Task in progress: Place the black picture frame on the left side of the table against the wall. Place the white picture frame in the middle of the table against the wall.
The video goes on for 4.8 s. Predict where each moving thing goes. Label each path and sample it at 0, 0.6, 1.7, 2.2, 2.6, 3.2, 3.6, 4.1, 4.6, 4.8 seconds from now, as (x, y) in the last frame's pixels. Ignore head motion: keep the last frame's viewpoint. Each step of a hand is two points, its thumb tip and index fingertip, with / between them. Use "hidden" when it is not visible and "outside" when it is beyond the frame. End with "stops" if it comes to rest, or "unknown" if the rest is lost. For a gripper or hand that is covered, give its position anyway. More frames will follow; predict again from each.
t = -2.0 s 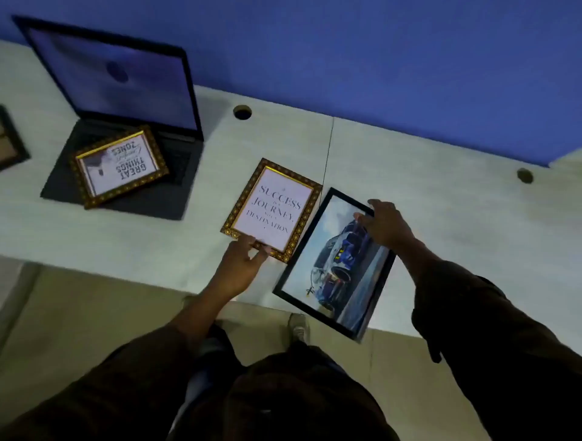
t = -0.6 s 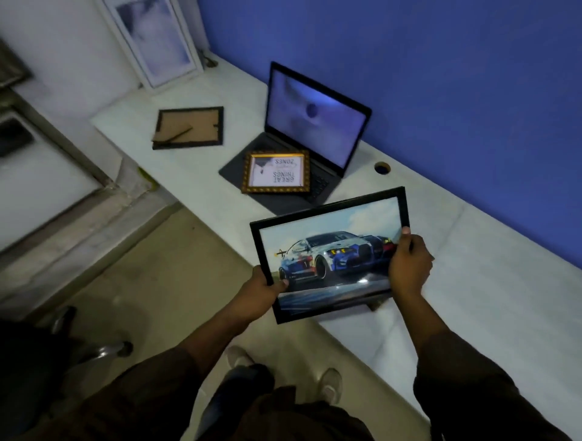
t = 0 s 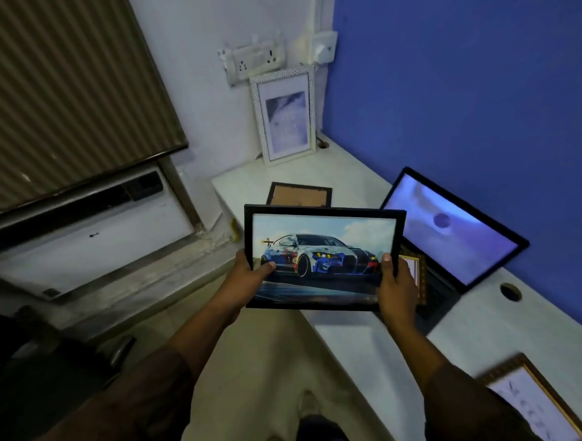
black framed car picture: (322, 257) (315, 154) (379, 167) (388, 173) (389, 173) (386, 155) (392, 158) stops
left hand: (272, 259)/(258, 246) (277, 122)/(265, 123) (346, 132)/(343, 134) (360, 136)/(356, 135) (361, 137)/(355, 133) (333, 142)/(322, 140) (287, 141)/(276, 141) (266, 131)/(261, 132) (262, 138)/(263, 139) (260, 141)/(263, 140)
right hand: (388, 254)/(383, 255) (370, 139)/(370, 140) (406, 139)/(409, 153) (404, 151)/(424, 160) (410, 151)/(429, 164) (373, 148)/(399, 146) (331, 141)/(347, 135) (306, 128)/(313, 128) (308, 116)/(309, 122) (310, 119)/(308, 119)

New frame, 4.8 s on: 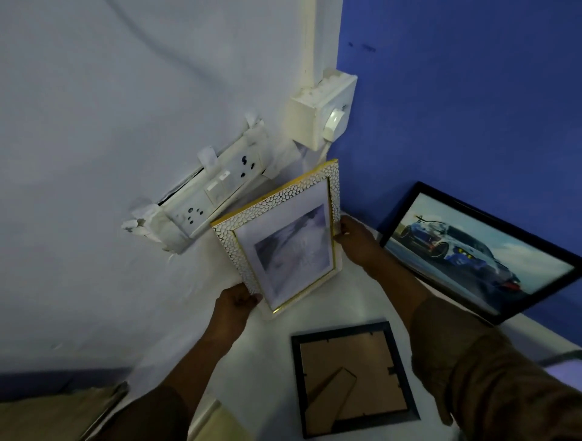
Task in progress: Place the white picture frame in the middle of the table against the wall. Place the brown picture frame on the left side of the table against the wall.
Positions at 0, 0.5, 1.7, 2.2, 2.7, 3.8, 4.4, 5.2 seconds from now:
white Small Steps picture frame: (287, 244) (367, 310) outside hidden hidden outside outside outside
left hand: (260, 297)/(263, 293) (289, 317)/(293, 304) (476, 408)/(424, 347) outside unknown
right hand: (335, 232)/(327, 227) (460, 264)/(431, 263) unknown

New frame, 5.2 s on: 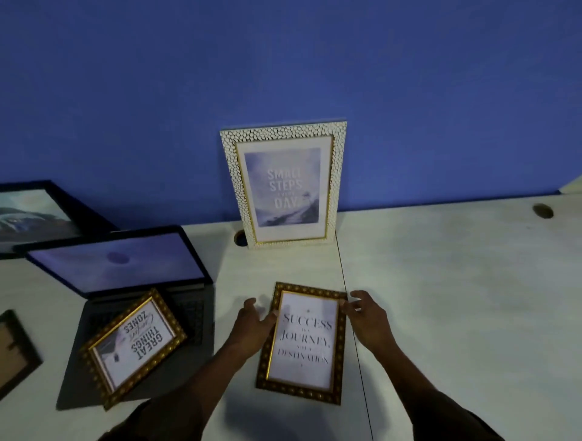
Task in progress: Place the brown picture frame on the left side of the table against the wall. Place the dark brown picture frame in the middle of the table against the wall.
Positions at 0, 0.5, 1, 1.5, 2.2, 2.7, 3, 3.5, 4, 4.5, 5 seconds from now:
brown-gold Success picture frame: (305, 341) (310, 337) (252, 354) outside outside outside outside outside outside stops
dark brown Stay Focused picture frame: (13, 355) (13, 355) (13, 355) (13, 355) (13, 355) (13, 355) (13, 355) (13, 355) (13, 355) (7, 375) outside
left hand: (277, 310)/(255, 299) (284, 317)/(278, 325) (196, 368)/(205, 368) outside outside outside outside outside outside outside outside
right hand: (341, 299)/(348, 297) (348, 318)/(347, 333) (289, 328)/(283, 342) (80, 427)/(80, 440) outside outside outside outside outside (9, 333)/(31, 314) outside

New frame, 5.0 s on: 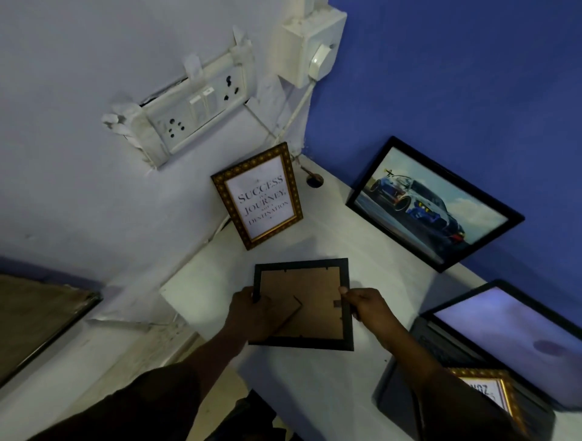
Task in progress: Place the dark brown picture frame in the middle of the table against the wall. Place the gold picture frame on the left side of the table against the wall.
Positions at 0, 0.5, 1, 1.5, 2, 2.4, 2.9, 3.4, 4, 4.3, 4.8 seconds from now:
dark brown Stay Focused picture frame: (303, 303) (333, 293) (417, 366) outside outside outside outside outside outside stops
left hand: (271, 294)/(268, 301) (312, 339)/(310, 308) (384, 371)/(384, 362) outside/(507, 440) outside outside outside outside outside outside outside
right hand: (343, 286)/(350, 310) (377, 276)/(381, 297) (485, 347)/(469, 361) outside outside outside outside outside outside outside outside

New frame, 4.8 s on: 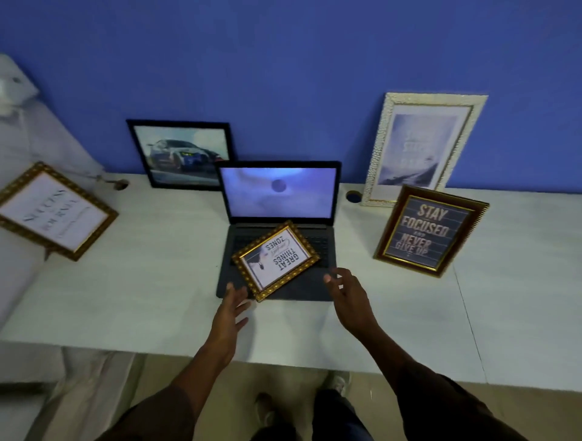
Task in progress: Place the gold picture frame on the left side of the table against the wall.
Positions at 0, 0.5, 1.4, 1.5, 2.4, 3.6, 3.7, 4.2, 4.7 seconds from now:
gold Great Things picture frame: (276, 260) (272, 258) (263, 251) (258, 246) (154, 225) (151, 231) (156, 234) (158, 235) (153, 234)
left hand: (233, 282)/(248, 286) (216, 280)/(225, 286) (231, 240)/(228, 251) (225, 226)/(214, 228) (62, 231)/(83, 224) (59, 214)/(110, 213) (64, 217)/(113, 216) (77, 221)/(107, 222) (86, 221)/(104, 218)
right hand: (329, 275)/(331, 271) (304, 244)/(309, 246) (288, 222)/(286, 232) (279, 212)/(280, 224) (171, 154)/(169, 166) (162, 179)/(153, 197) (169, 181)/(156, 203) (157, 179)/(150, 201) (157, 187)/(148, 202)

